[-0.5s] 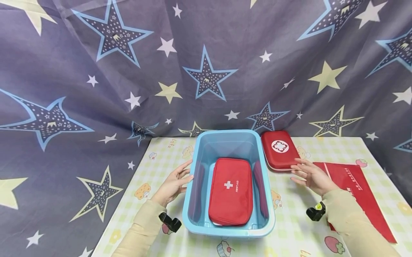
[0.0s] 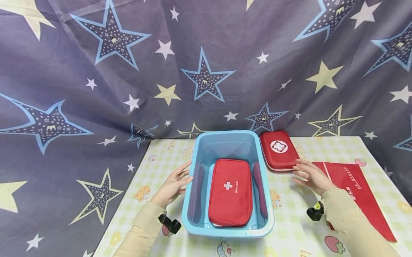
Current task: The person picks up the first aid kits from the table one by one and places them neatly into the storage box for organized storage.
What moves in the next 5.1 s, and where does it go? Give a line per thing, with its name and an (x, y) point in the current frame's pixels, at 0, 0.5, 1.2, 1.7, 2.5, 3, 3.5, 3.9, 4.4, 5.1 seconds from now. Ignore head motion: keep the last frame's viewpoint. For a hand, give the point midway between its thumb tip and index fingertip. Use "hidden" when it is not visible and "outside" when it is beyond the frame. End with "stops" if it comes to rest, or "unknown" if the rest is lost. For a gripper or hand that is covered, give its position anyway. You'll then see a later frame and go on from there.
right hand: (290, 162) (289, 157) (290, 155) (289, 159) (287, 156) (284, 154) (282, 152) (282, 154) (280, 153) (282, 150)

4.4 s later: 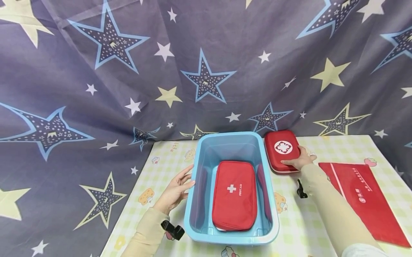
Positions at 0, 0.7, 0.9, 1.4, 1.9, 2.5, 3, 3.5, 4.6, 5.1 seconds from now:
red hard-shell first aid case with round white emblem: (284, 151) (283, 150) (283, 151) (283, 151) (282, 153) (282, 153) (282, 152) (282, 153) (287, 150) (293, 148)
right hand: (285, 154) (287, 151) (288, 152) (288, 153) (288, 155) (288, 154) (287, 153) (286, 155) (294, 153) (300, 151)

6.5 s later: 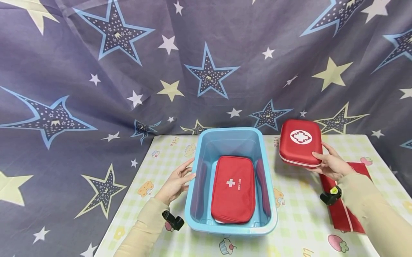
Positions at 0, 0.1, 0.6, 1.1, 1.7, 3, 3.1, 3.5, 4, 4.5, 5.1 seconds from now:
red hard-shell first aid case with round white emblem: (301, 143) (301, 143) (300, 145) (298, 147) (295, 146) (290, 144) (290, 144) (289, 142) (290, 140) (290, 138) (289, 137)

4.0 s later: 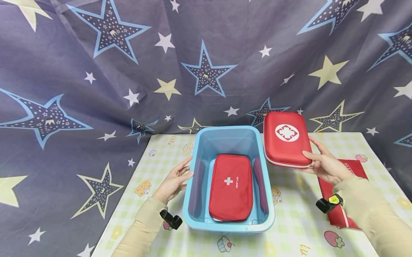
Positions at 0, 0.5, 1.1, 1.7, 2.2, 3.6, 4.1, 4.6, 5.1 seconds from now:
red hard-shell first aid case with round white emblem: (287, 138) (287, 136) (286, 135) (279, 135) (270, 135) (242, 133) (234, 134) (224, 136) (221, 150)
right hand: (299, 143) (300, 140) (299, 139) (291, 139) (284, 138) (254, 137) (246, 138) (237, 142) (231, 150)

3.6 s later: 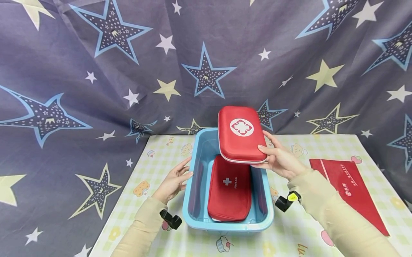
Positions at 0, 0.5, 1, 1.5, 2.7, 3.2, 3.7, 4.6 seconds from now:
red hard-shell first aid case with round white emblem: (241, 134) (233, 134) (224, 137) (220, 151) (220, 162) (220, 163) (219, 164) (218, 167)
right hand: (254, 138) (245, 138) (236, 142) (231, 151) (227, 159) (226, 159) (225, 160) (222, 163)

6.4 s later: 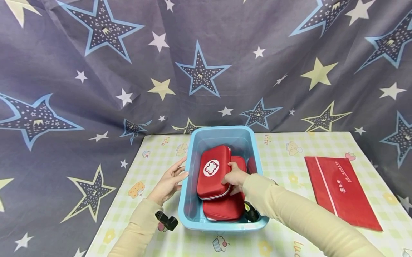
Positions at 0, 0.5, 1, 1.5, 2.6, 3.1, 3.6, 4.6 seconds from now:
right hand: (219, 173) (220, 172) (220, 168) (215, 168) (216, 151) (217, 146) (227, 146) (248, 155)

